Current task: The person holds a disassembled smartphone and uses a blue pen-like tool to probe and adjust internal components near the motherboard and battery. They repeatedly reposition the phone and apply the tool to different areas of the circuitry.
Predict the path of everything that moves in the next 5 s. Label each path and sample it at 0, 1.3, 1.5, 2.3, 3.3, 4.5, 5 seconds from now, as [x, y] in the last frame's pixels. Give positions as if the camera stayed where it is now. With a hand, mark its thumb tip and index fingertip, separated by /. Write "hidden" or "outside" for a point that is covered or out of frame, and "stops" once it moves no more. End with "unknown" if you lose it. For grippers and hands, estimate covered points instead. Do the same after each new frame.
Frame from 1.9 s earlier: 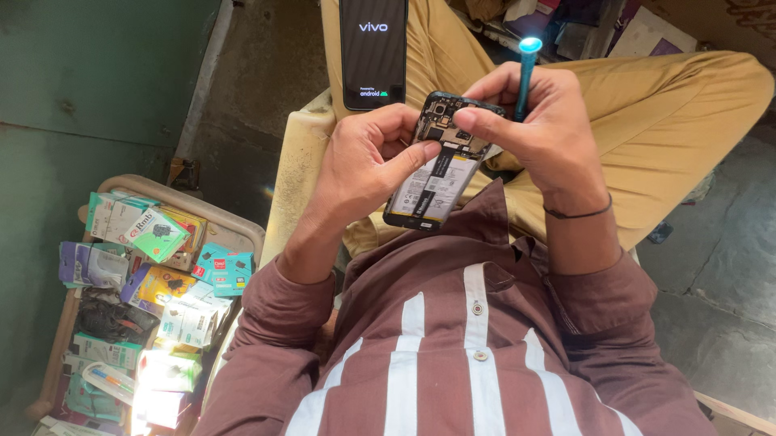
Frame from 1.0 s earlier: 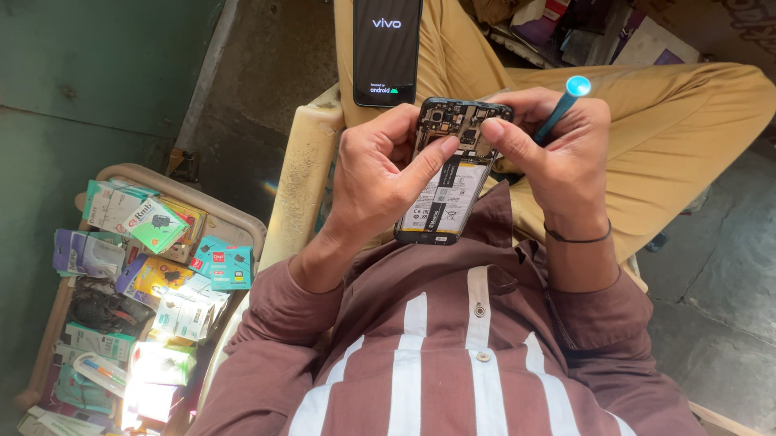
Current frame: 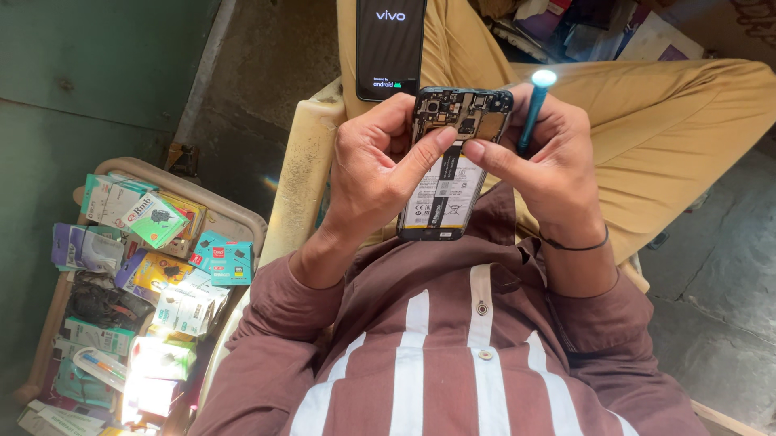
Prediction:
disassembled smartphone: [451, 163] [451, 157] [451, 157] [448, 158] [452, 161] [400, 228] [394, 218]
blue pen-like screwdriver: [533, 113] [540, 108] [540, 110] [537, 112] [534, 123] [458, 168] [447, 172]
left hand: [449, 135]/[446, 127] [433, 132]/[443, 114] [434, 128]/[443, 118] [443, 122]/[439, 126] [464, 128]/[450, 117] [407, 238]/[410, 207] [398, 226]/[404, 189]
right hand: [472, 148]/[484, 119] [472, 138]/[485, 111] [471, 141]/[484, 114] [468, 142]/[482, 117] [472, 143]/[482, 124] [417, 188]/[406, 171] [416, 189]/[402, 177]

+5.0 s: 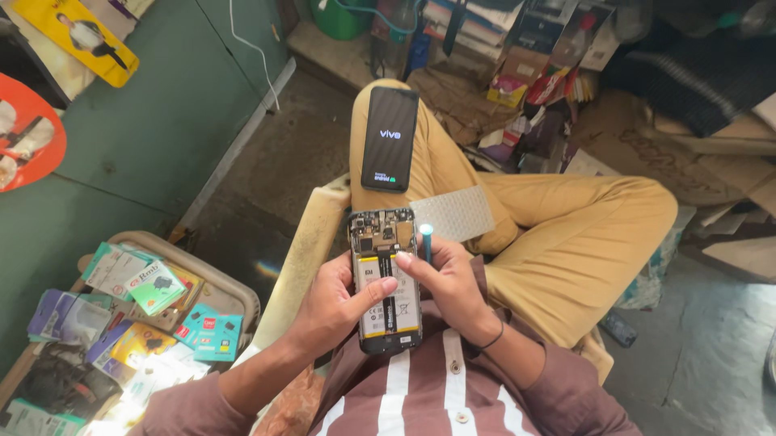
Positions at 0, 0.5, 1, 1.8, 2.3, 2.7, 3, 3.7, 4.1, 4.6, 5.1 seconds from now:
disassembled smartphone: [386, 281] [383, 279] [383, 281] [382, 276] [382, 282] [388, 297] stops
left hand: [390, 285]/[395, 259] [383, 281]/[388, 261] [381, 273]/[387, 256] [383, 266]/[389, 253] [368, 252]/[382, 241] [377, 263]/[386, 252] [379, 264]/[385, 258] stops
right hand: [404, 259]/[392, 251] [400, 259]/[397, 263] [396, 264]/[389, 258] [393, 261]/[387, 250] [391, 270]/[382, 255] [396, 258]/[383, 251] stops

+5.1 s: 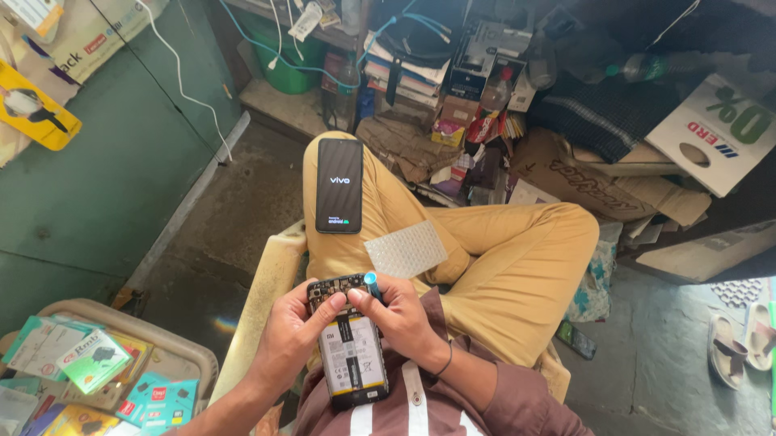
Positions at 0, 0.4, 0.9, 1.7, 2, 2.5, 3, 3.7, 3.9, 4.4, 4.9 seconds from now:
blue pen-like screwdriver: [373, 288] [372, 287] [372, 288] [372, 284] [373, 283] [373, 282] [429, 275] [389, 292] [387, 292] [381, 289] [379, 290]
right hand: [354, 295]/[346, 300] [355, 295]/[346, 298] [355, 296]/[346, 298] [355, 297]/[349, 299] [358, 294]/[349, 297] [355, 293]/[349, 295] [389, 264]/[415, 233] [363, 298]/[373, 297] [362, 298]/[374, 306] [363, 292]/[358, 300] [361, 292]/[363, 304]

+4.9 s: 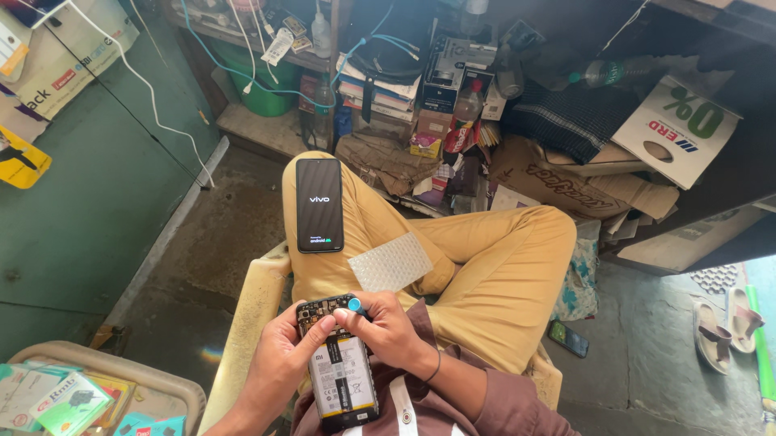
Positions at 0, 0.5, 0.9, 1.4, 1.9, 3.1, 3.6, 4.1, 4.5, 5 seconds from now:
blue pen-like screwdriver: [358, 309] [360, 305] [437, 228] [402, 309] [495, 418] [407, 328] [397, 344] [391, 337] [394, 331] [384, 332]
right hand: [340, 312]/[343, 324] [341, 310]/[340, 321] [421, 245]/[408, 240] [391, 298]/[385, 280] [424, 407]/[426, 393] [418, 337]/[379, 330] [416, 363]/[387, 364] [403, 347]/[390, 355] [417, 330]/[392, 356] [405, 330]/[372, 353]

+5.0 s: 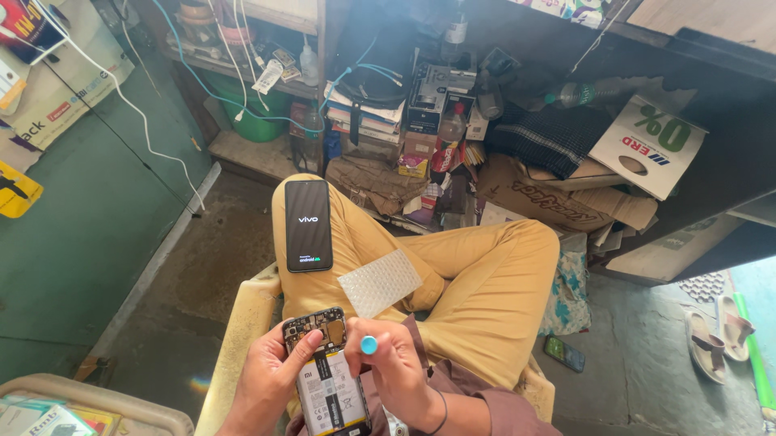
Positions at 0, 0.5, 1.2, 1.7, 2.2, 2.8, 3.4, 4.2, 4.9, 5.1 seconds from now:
blue pen-like screwdriver: [369, 345] [353, 323] [370, 335] [372, 345] [388, 350] [377, 349] [386, 349] [385, 350] [391, 332] [400, 302]
right hand: [387, 341]/[358, 367] [361, 336]/[347, 333] [387, 338]/[365, 356] [358, 353]/[373, 362] [351, 371]/[378, 368] [394, 349]/[372, 367] [349, 372]/[374, 370] [355, 368]/[371, 371] [404, 334]/[379, 348] [369, 316]/[388, 328]

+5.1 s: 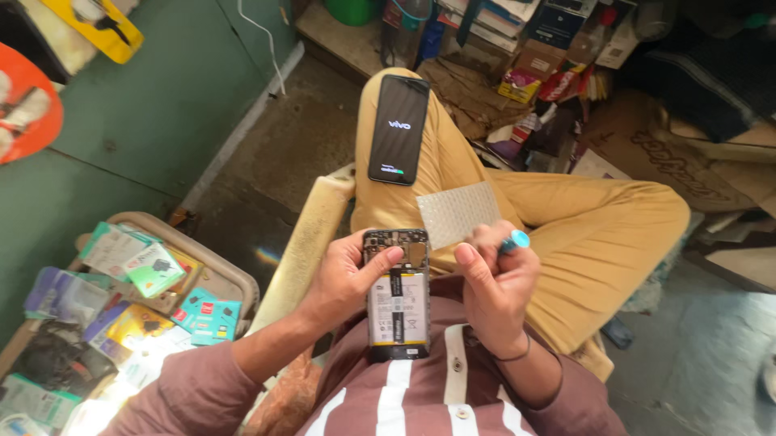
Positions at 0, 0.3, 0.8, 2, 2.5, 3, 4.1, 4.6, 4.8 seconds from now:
blue pen-like screwdriver: [513, 242] [492, 224] [492, 230] [483, 237] [500, 234] [491, 242] [465, 229] stops
right hand: [476, 248]/[485, 266] [519, 213]/[482, 254] [489, 235]/[472, 259] [500, 228]/[476, 262] [507, 225]/[475, 262] [523, 247]/[470, 259] [434, 227]/[435, 231] [430, 229]/[430, 228] [428, 229]/[431, 229]

